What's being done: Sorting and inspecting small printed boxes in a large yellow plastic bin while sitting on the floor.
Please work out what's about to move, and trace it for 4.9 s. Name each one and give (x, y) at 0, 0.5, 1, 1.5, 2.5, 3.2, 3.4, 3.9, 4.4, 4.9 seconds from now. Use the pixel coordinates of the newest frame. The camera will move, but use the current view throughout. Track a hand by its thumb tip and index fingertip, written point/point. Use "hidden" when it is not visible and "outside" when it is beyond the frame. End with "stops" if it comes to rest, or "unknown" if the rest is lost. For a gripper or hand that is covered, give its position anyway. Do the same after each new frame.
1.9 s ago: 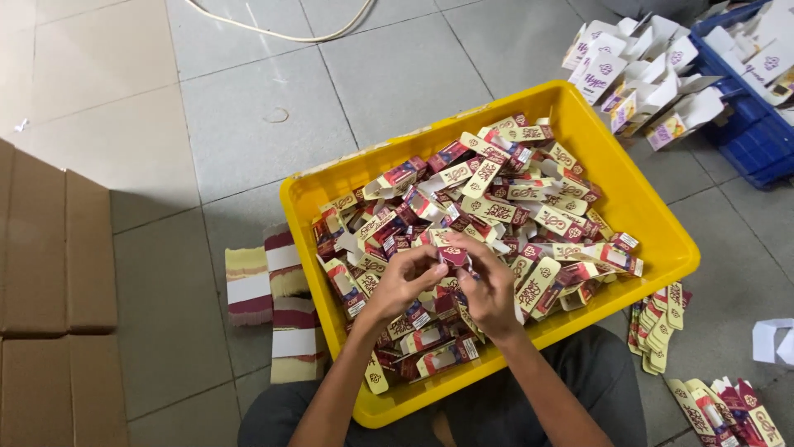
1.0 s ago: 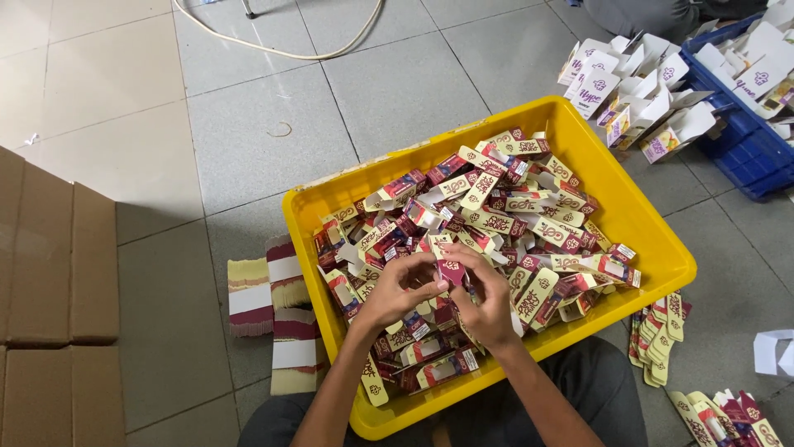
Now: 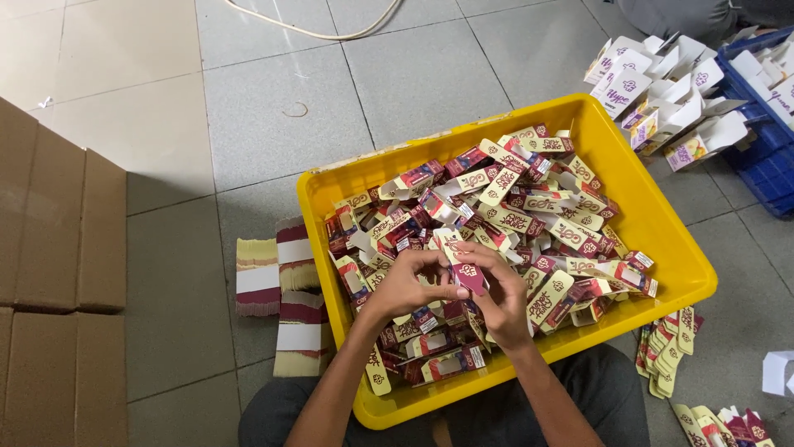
small maroon and cream printed box: (462, 264) (464, 265) (467, 265) (459, 260) (458, 260) (446, 272) (447, 274) (452, 275) (441, 279) (449, 279)
left hand: (463, 296)/(450, 284) (461, 278)/(452, 279) (465, 287)/(453, 282) (464, 282)/(446, 279) (457, 277)/(443, 282) (453, 291)/(442, 291) (453, 291)/(449, 289) (459, 316)/(453, 304) (456, 299)/(449, 306) (458, 295)/(460, 301)
right hand: (473, 288)/(455, 257) (470, 275)/(461, 253) (471, 278)/(461, 260) (475, 268)/(460, 255) (466, 274)/(459, 257) (476, 298)/(464, 286) (471, 295)/(464, 290) (470, 307)/(455, 293) (481, 299)/(462, 286) (475, 296)/(462, 281)

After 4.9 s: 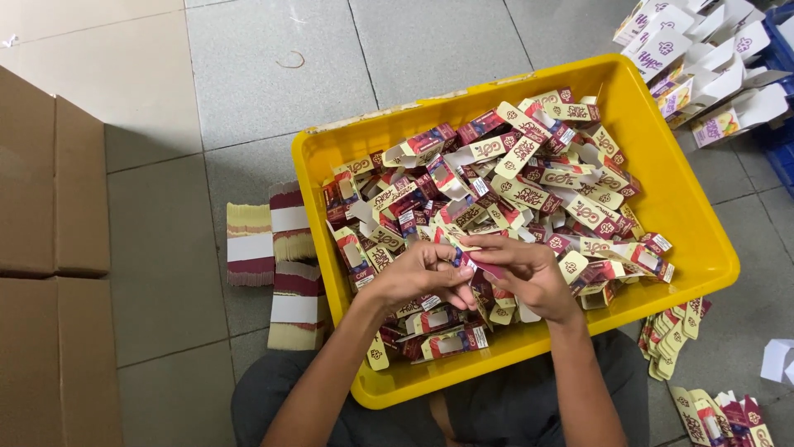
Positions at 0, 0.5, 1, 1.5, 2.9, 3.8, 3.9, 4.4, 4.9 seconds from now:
small maroon and cream printed box: (460, 255) (465, 256) (461, 249) (456, 245) (458, 248) (461, 241) (461, 241) (457, 236) (455, 245)
left hand: (469, 272)/(470, 278) (465, 257)/(469, 266) (462, 251)/(464, 260) (461, 248)/(464, 258) (462, 246)/(467, 261) (465, 236)/(467, 258) (466, 235)/(467, 258) (457, 234)/(463, 245) (456, 246)/(455, 262)
right hand: (487, 274)/(475, 258) (477, 281)/(472, 264) (473, 259)/(468, 258) (470, 260)/(465, 254) (475, 252)/(476, 257) (470, 257)/(474, 247) (471, 255)/(475, 245) (473, 252)/(474, 240) (475, 254)/(469, 253)

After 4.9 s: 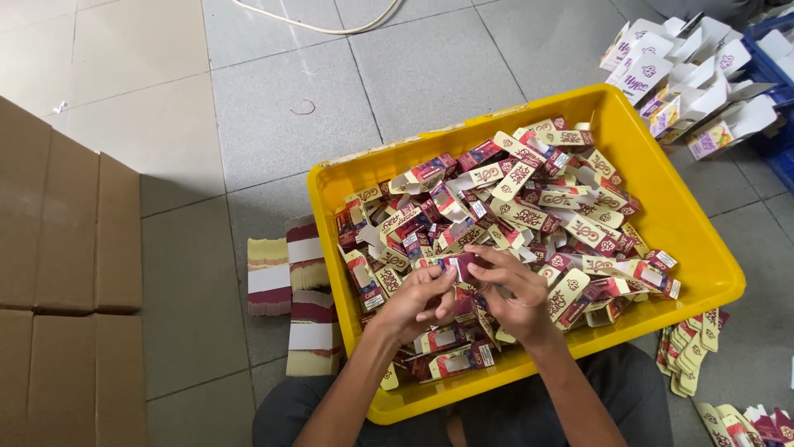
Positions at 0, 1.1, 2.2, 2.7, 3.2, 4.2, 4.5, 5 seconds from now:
small maroon and cream printed box: hidden (754, 446) (478, 317) (460, 287) (464, 275) (465, 296) (461, 296) (457, 301)
left hand: (454, 265)/(454, 281) (439, 276)/(438, 277) (431, 281)/(451, 272) (429, 287)/(453, 283) (441, 282)/(449, 273) (458, 309)/(453, 308) stops
right hand: (471, 271)/(465, 270) outside (499, 312)/(502, 301) (481, 305)/(462, 269) (458, 293)/(464, 274) (464, 312)/(461, 288) (459, 313)/(454, 288) (474, 322)/(457, 285)

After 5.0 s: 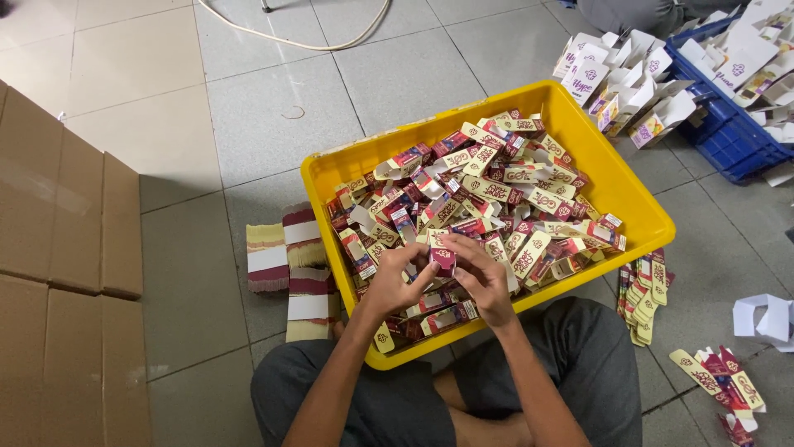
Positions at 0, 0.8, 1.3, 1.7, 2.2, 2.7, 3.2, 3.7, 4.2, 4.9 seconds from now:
left hand: (438, 265)/(436, 265) (439, 268)/(433, 268) (442, 274)/(440, 265) (436, 268)/(427, 276) (437, 280)/(434, 282) (434, 266)/(432, 274) (438, 265)/(432, 275) (440, 262)/(434, 272) (442, 275)/(440, 283) (441, 273)/(438, 282)
right hand: (457, 271)/(441, 242) (456, 270)/(446, 264) (456, 262)/(449, 252) (452, 268)/(444, 256) (447, 276)/(448, 263) (448, 267)/(448, 254) (460, 259)/(454, 251) (462, 260)/(460, 251) (461, 271)/(465, 265) (458, 273)/(464, 270)

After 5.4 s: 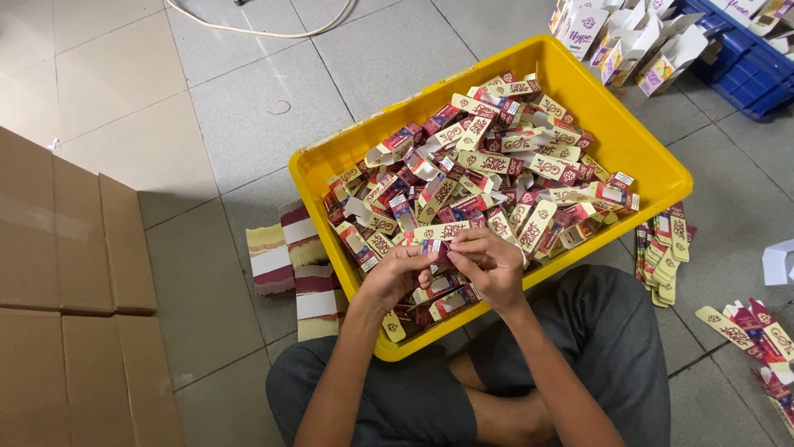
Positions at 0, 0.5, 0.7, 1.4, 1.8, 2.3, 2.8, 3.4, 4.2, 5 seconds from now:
small maroon and cream printed box: (774, 335) (774, 335) (774, 335) (774, 335) (774, 335) (774, 335) (774, 335) (774, 335) (774, 335) (742, 266)
left hand: (434, 252)/(429, 265) (436, 254)/(428, 267) (431, 249)/(426, 262) (436, 250)/(433, 263) (437, 249)/(437, 259) (439, 251)/(441, 259) (439, 249)/(442, 250) (441, 256)/(446, 261) (354, 233)/(348, 229) (372, 227)/(371, 225)
right hand: (452, 253)/(453, 246) (448, 253)/(445, 253) (439, 259)/(440, 248) (447, 256)/(445, 250) (446, 255)/(447, 248) (450, 255)/(448, 248) (452, 254)/(450, 245) (455, 255)/(450, 248) (622, 244)/(636, 230) (713, 279)/(734, 275)

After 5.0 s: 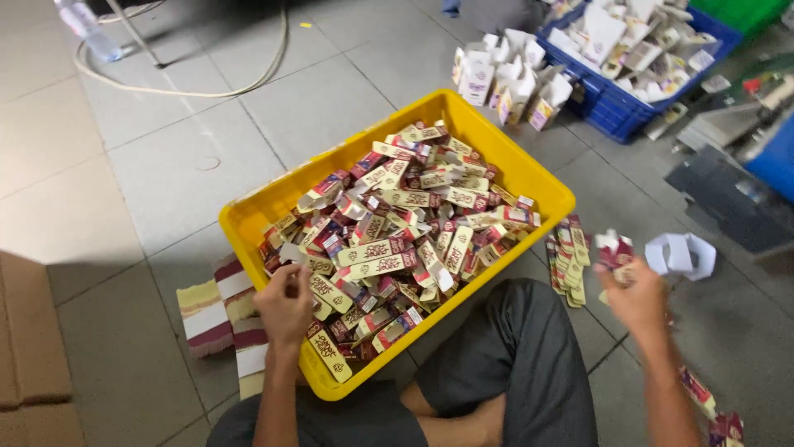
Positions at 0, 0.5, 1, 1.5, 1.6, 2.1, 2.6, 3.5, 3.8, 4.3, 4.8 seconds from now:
small maroon and cream printed box: (614, 257) (338, 234) (342, 234) (330, 250) (339, 252) (338, 251) (343, 251) (334, 249) (323, 250) (320, 255) (320, 259)
left hand: (307, 268)/(306, 266) (340, 254)/(332, 236) (335, 246)/(317, 243) (309, 247)/(323, 264) (322, 251)/(333, 262) (339, 259)/(339, 262) (344, 261)/(341, 263) (341, 266)/(329, 257) (329, 267)/(320, 258) (329, 270)/(316, 261) (326, 270)/(315, 265)
right hand: (597, 271)/(611, 265) (342, 246)/(342, 224) (339, 256)/(343, 230) (331, 264)/(328, 235) (334, 265)/(330, 234) (342, 260)/(328, 240) (342, 262)/(329, 242) (355, 264)/(333, 240) (355, 264)/(327, 242) (338, 265)/(327, 257) (344, 268)/(335, 258)

